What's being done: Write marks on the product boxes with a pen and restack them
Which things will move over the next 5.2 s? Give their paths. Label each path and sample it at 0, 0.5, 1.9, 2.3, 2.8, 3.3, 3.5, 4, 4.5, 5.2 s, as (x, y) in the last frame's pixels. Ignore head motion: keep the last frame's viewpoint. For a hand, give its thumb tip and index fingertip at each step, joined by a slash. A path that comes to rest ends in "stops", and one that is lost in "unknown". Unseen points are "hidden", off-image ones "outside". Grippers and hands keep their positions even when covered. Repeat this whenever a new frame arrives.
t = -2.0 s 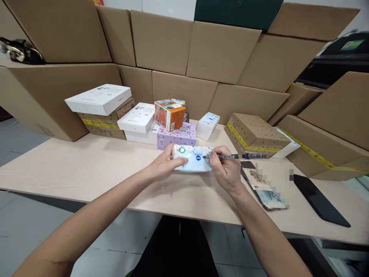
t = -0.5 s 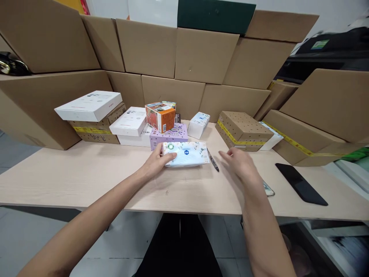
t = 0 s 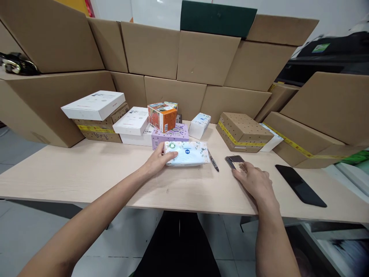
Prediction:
white and blue floral tissue pack: (187, 154) (185, 153) (179, 154) (188, 155) (194, 162) (194, 162) (196, 161) (116, 103) (136, 105) (136, 105)
smartphone in patterned case: (245, 171) (263, 168) hidden (244, 176) (241, 173) (261, 178) stops
left hand: (176, 152)/(171, 147) (176, 151)/(171, 146) (176, 153)/(172, 145) (176, 155)/(171, 147) (179, 175)/(181, 152) (180, 175)/(181, 152) (181, 176)/(184, 154) (134, 127)/(98, 113) (166, 130)/(161, 114) (195, 169)/(201, 170)
right hand: (234, 169)/(242, 166) (267, 155)/(240, 147) (213, 164)/(188, 165) (249, 161)/(239, 156) (237, 172)/(243, 161) (240, 169)/(246, 165) (247, 171)/(247, 168) (247, 172)/(242, 169) (251, 166)/(252, 159) (232, 136)/(253, 126)

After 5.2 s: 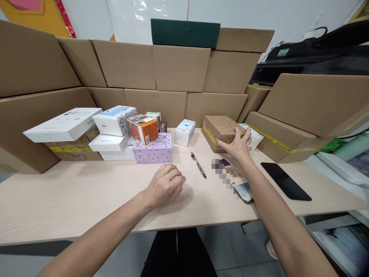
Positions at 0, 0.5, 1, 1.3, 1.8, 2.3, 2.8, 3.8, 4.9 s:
black pen: (198, 165) (198, 165) hidden hidden hidden hidden hidden hidden (215, 151)
dotted cardboard box with yellow tape: (224, 133) (241, 119) (178, 189) (167, 188) (170, 179) (166, 166) (167, 164) (175, 191) (173, 185)
left hand: (179, 182)/(186, 182) (176, 175)/(182, 175) (125, 147)/(131, 148) (124, 148)/(130, 149) (137, 146)/(140, 162) (122, 154)/(131, 153) (132, 152)/(134, 143) (121, 180)/(128, 170) (137, 163)/(139, 175)
right hand: (217, 141)/(235, 129) (268, 128)/(255, 127) (227, 175)/(205, 156) (211, 196)/(195, 161) (207, 165)/(194, 161) (202, 178)/(200, 151) (216, 160)/(197, 156) (226, 173)/(212, 172) (212, 155)/(216, 161)

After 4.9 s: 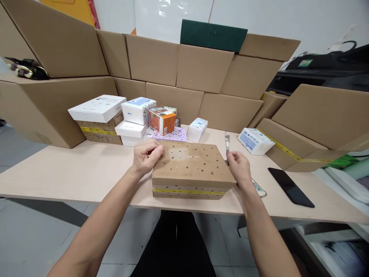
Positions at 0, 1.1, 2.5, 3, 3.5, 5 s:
black pen: (228, 148) (232, 138) hidden hidden hidden hidden
smartphone in patterned case: (258, 188) (258, 188) (258, 188) (241, 172) (281, 182) (234, 180)
right hand: (225, 152)/(227, 157) (218, 139)/(218, 147) (220, 160)/(221, 162) (232, 174)/(238, 166) (293, 172)/(263, 154) (244, 162)/(216, 156)

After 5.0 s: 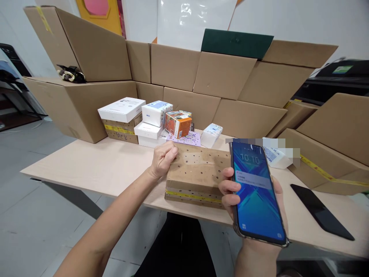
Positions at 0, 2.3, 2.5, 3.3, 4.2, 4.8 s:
smartphone in patterned case: (257, 192) (273, 203) stops
dotted cardboard box with yellow tape: (201, 175) (249, 144) stops
white and blue floral tissue pack: (278, 153) (278, 153) (285, 149) hidden (194, 163) (196, 168)
right hand: (267, 173)/(235, 164) (270, 156)/(280, 147) (278, 155)/(283, 148) unknown

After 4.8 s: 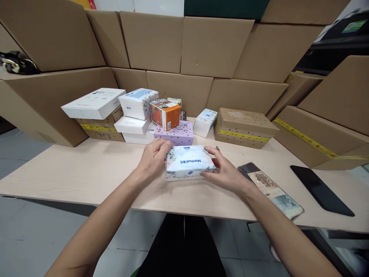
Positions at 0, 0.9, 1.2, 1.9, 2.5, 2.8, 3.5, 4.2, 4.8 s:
black pen: (218, 149) (220, 153) (221, 154) (237, 139) (229, 136) (223, 137) (217, 136) (234, 132) (214, 168)
left hand: (170, 142)/(173, 150) (172, 143)/(175, 148) (172, 150)/(174, 148) (186, 162)/(188, 155) stops
right hand: (203, 172)/(203, 148) (208, 162)/(208, 149) (217, 153)/(218, 153) (229, 141)/(231, 142) (206, 136)/(207, 139) (203, 140)/(205, 144) (199, 142)/(200, 146) (218, 137)/(219, 143) (223, 159)/(227, 161)

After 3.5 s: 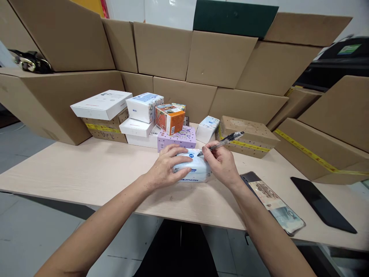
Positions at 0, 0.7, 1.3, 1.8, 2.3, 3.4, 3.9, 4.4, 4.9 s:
black pen: (221, 143) (238, 141) (218, 173) stops
smartphone in patterned case: (272, 202) (272, 202) (272, 202) (263, 199) (274, 193) (215, 195) (249, 199) (254, 189) (265, 194)
white and blue floral tissue pack: (192, 165) (194, 165) (193, 166) (193, 166) (193, 167) (186, 166) (193, 167) (192, 167) (196, 176)
left hand: (189, 169)/(191, 162) (189, 168)/(192, 161) (189, 168)/(192, 161) (189, 169)/(192, 162) (189, 169)/(192, 161) (189, 170)/(191, 163) (189, 170)/(192, 162) (188, 172)/(189, 154) (187, 179)/(190, 159)
right hand: (203, 148)/(203, 152) (222, 144)/(222, 150) (225, 166)/(229, 169) (254, 196)/(258, 181) (285, 177)/(252, 162) (225, 169)/(202, 163) (265, 176)/(231, 169) (246, 186)/(251, 175) (217, 192)/(221, 156)

